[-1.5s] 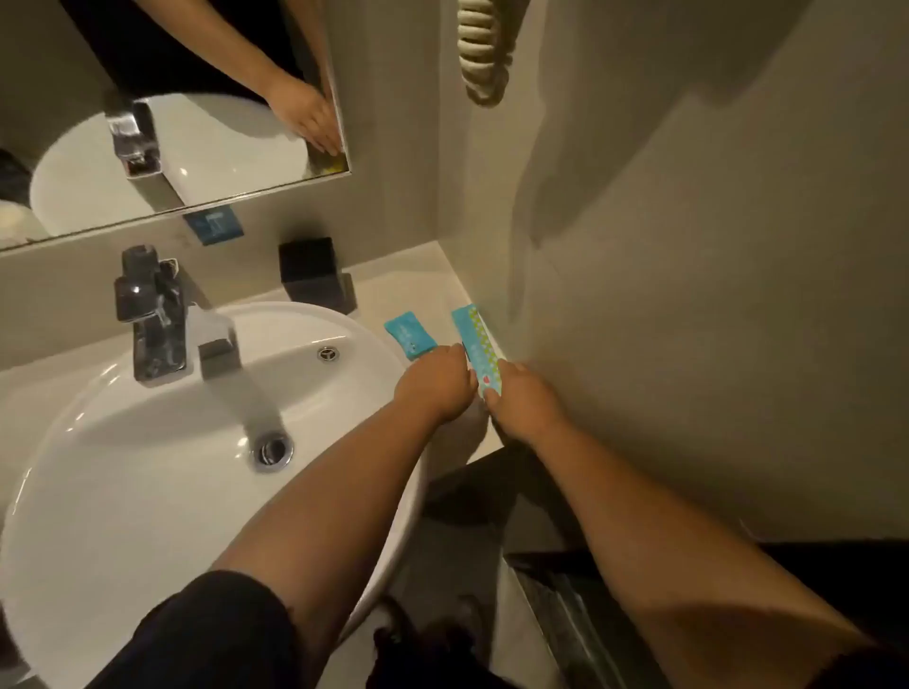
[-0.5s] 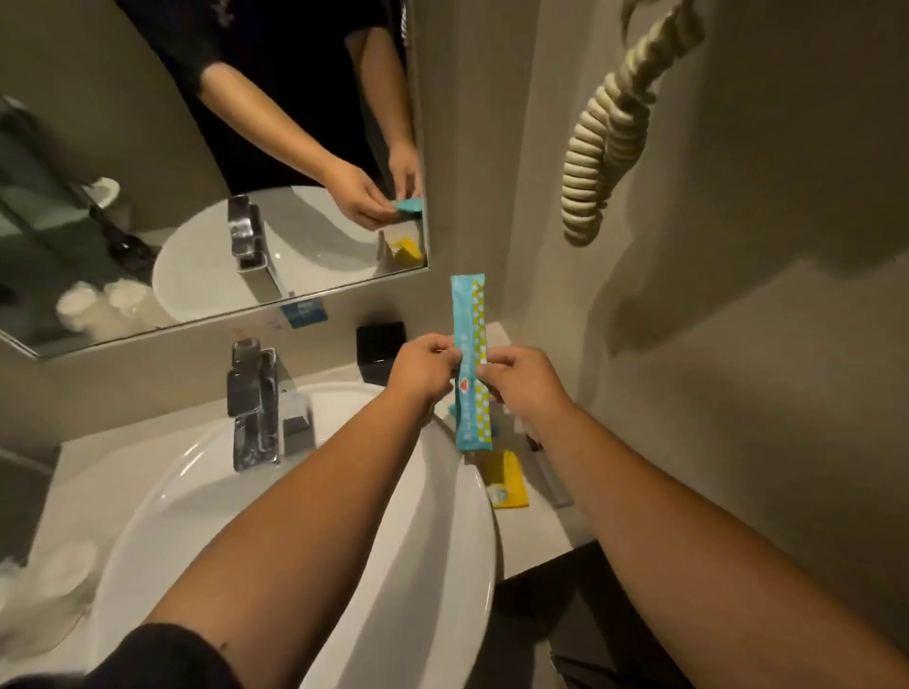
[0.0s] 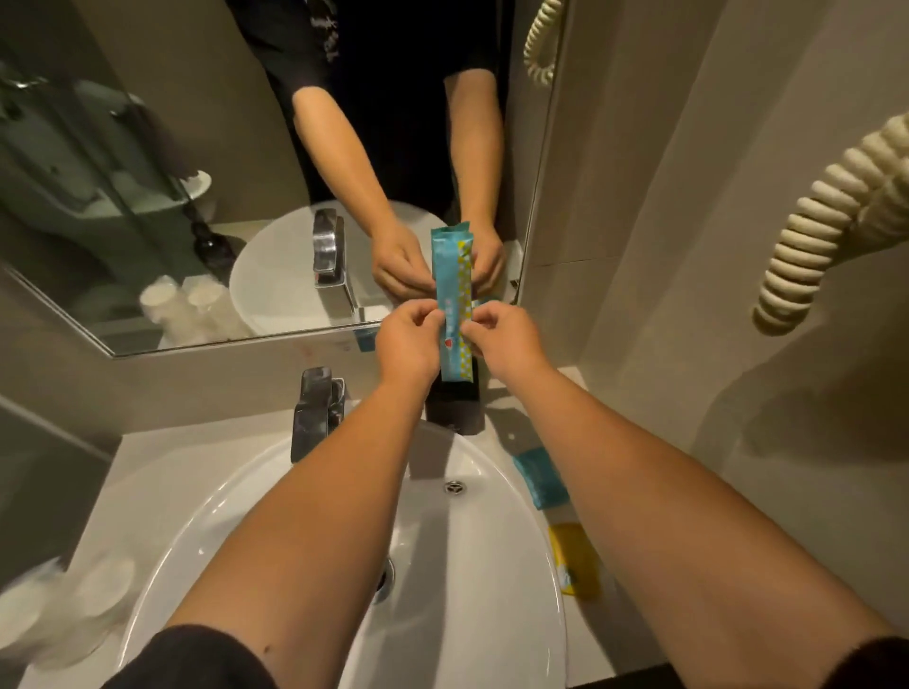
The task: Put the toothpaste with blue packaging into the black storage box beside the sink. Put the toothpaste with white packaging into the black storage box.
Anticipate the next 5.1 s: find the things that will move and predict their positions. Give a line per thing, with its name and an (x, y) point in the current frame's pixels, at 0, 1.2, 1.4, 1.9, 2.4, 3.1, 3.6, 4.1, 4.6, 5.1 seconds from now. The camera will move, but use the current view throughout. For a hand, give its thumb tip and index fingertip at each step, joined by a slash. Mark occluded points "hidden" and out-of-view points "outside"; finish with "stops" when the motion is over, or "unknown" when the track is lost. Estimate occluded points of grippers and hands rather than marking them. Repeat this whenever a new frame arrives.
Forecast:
long blue toothpaste packet: (454, 305) (446, 349) (450, 353) (446, 352) (450, 352) (449, 324) stops
long white toothpaste packet: (684, 593) (684, 593) (684, 593) (684, 593) (684, 593) (684, 593) (663, 536) (657, 514) (500, 362) (459, 338)
left hand: (443, 313)/(451, 312) (435, 364)/(442, 367) (439, 366)/(445, 369) (431, 365)/(437, 367) (433, 365)/(432, 360) (591, 502)/(598, 512) unknown
right hand: (460, 333)/(462, 334) (460, 367)/(460, 369) (465, 365)/(467, 375) (460, 367)/(460, 379) (465, 370)/(468, 375) (629, 533)/(620, 534) (629, 535)/(628, 532) (617, 499)/(610, 500) (492, 357)/(489, 348) (464, 355)/(461, 357)

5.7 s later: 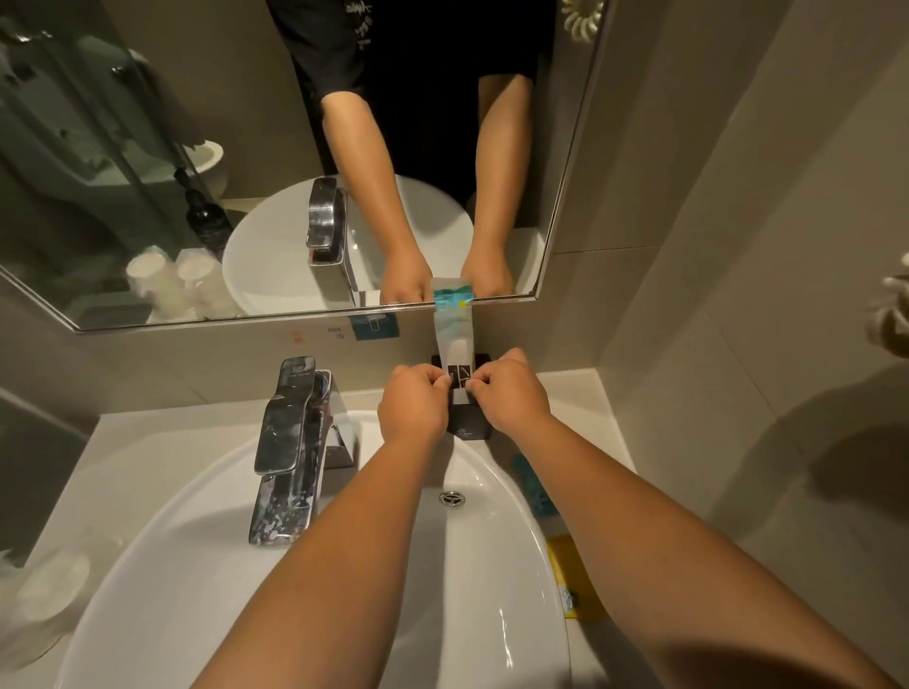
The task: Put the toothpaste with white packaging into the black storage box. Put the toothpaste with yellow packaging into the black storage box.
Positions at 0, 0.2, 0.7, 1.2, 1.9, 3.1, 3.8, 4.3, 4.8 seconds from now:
small yellow and blue sachets: (575, 577) (575, 577) (575, 577) (575, 577) (567, 568) (534, 419) (469, 373) (462, 393) (459, 402)
left hand: (440, 371)/(445, 376) (443, 372)/(452, 379) (447, 375)/(449, 379) (435, 409)/(422, 393) (439, 454)/(414, 408) (436, 456)/(412, 420) (434, 460)/(412, 428) (433, 458)/(411, 426) (436, 457)/(413, 419)
right hand: (472, 375)/(474, 387) (475, 377)/(474, 388) (476, 372)/(481, 361) (532, 380)/(528, 381) (562, 552)/(563, 546) (538, 397)/(540, 394) (471, 351)/(470, 340) (471, 375)/(472, 360) (493, 382)/(494, 379)

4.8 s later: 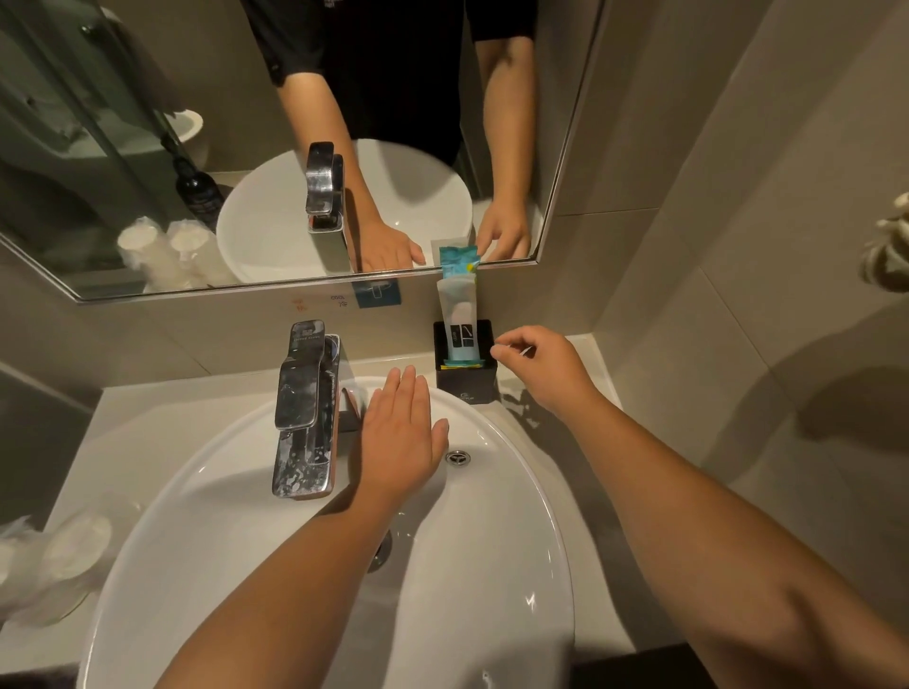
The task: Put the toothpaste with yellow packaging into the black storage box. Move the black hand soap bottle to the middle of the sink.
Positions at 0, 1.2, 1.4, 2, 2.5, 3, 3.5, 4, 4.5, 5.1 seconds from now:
black pump soap bottle: hidden outside outside outside outside outside (118, 364) (200, 363) (213, 362) (214, 368)
left hand: (442, 418)/(417, 384) outside/(201, 647) outside outside outside outside (95, 384)/(104, 348) (180, 378)/(191, 352) (194, 377)/(200, 351) (179, 385)/(173, 350)
right hand: (496, 345)/(496, 343) outside/(275, 635) outside outside outside outside (114, 387)/(131, 349) (195, 379)/(217, 349) (210, 378)/(232, 344) (207, 384)/(246, 335)

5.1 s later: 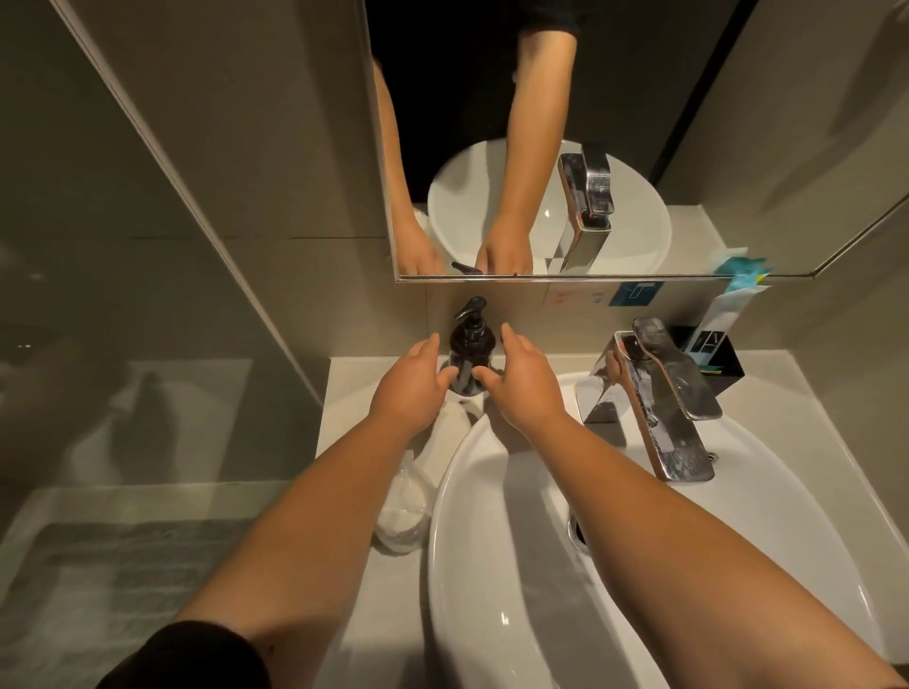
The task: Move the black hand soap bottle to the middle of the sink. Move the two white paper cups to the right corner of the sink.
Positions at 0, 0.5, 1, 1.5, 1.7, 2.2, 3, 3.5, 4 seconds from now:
white paper cup: (401, 519) (401, 519) (401, 514) (398, 497) (397, 482) (463, 477) (894, 514) (822, 372) (779, 361)
left hand: (451, 363)/(433, 329) (413, 421)/(399, 377) (398, 567)/(387, 535) (399, 536)/(389, 505) (394, 524)/(385, 489) (454, 529)/(449, 477) outside/(877, 496) (843, 386)/(823, 366) (781, 373)/(767, 358)
right hand: (476, 365)/(505, 322) (451, 445)/(470, 388) (411, 564)/(417, 506) (405, 528)/(410, 485) (402, 509)/(410, 451) (471, 524)/(489, 445) outside (842, 391)/(840, 356) (796, 372)/(791, 349)

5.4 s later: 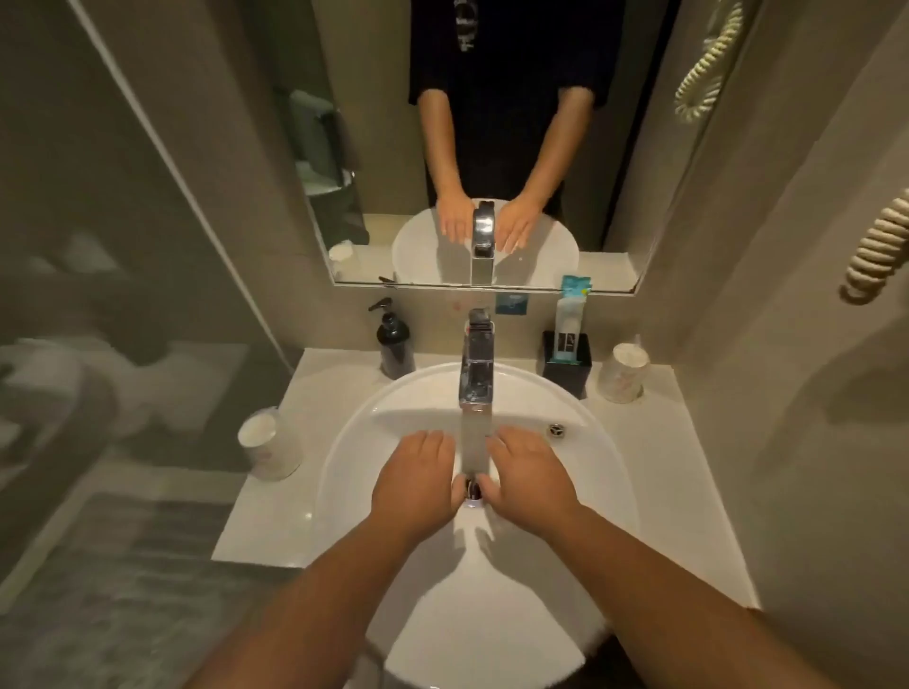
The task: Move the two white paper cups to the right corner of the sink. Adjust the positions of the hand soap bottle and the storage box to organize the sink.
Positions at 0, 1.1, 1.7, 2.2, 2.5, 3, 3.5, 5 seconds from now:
white paper cup: (268, 443) (271, 439) (269, 425) (353, 421) (471, 457) (649, 432) (672, 387) (664, 386)
left hand: (464, 474)/(448, 450) (240, 458)/(226, 423) (245, 439)/(240, 416) (328, 433)/(336, 402) (450, 463)/(465, 432) (642, 434)/(648, 411) (667, 387)/(672, 381) (602, 433)/(596, 395)
right hand: (481, 476)/(489, 445) (263, 459)/(279, 421) (254, 437)/(269, 416) (330, 435)/(347, 415) (456, 471)/(472, 448) (645, 445)/(660, 426) (672, 397)/(686, 381) (626, 429)/(638, 398)

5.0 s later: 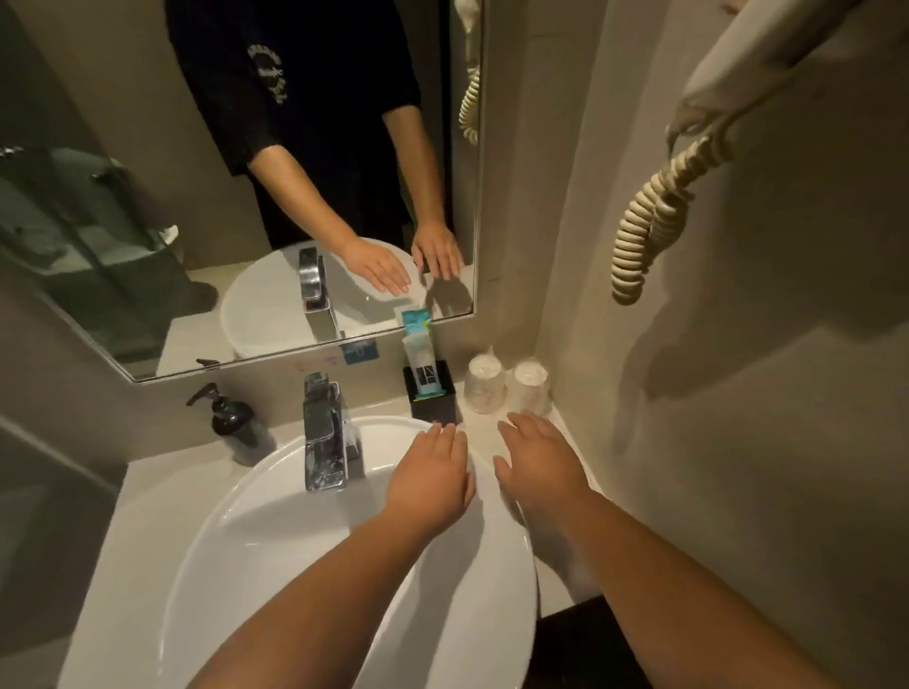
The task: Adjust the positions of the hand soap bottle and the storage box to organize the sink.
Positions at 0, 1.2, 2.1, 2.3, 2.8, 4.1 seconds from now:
left hand: (473, 466)/(460, 426) (157, 541)/(144, 494) (213, 442)/(214, 414) (213, 452)/(209, 419) (207, 452)/(210, 411) (214, 450)/(215, 413)
right hand: (495, 453)/(500, 417) (182, 552)/(209, 498) (228, 433)/(242, 415) (237, 431)/(248, 409) (256, 431)/(256, 414) (263, 432)/(262, 424)

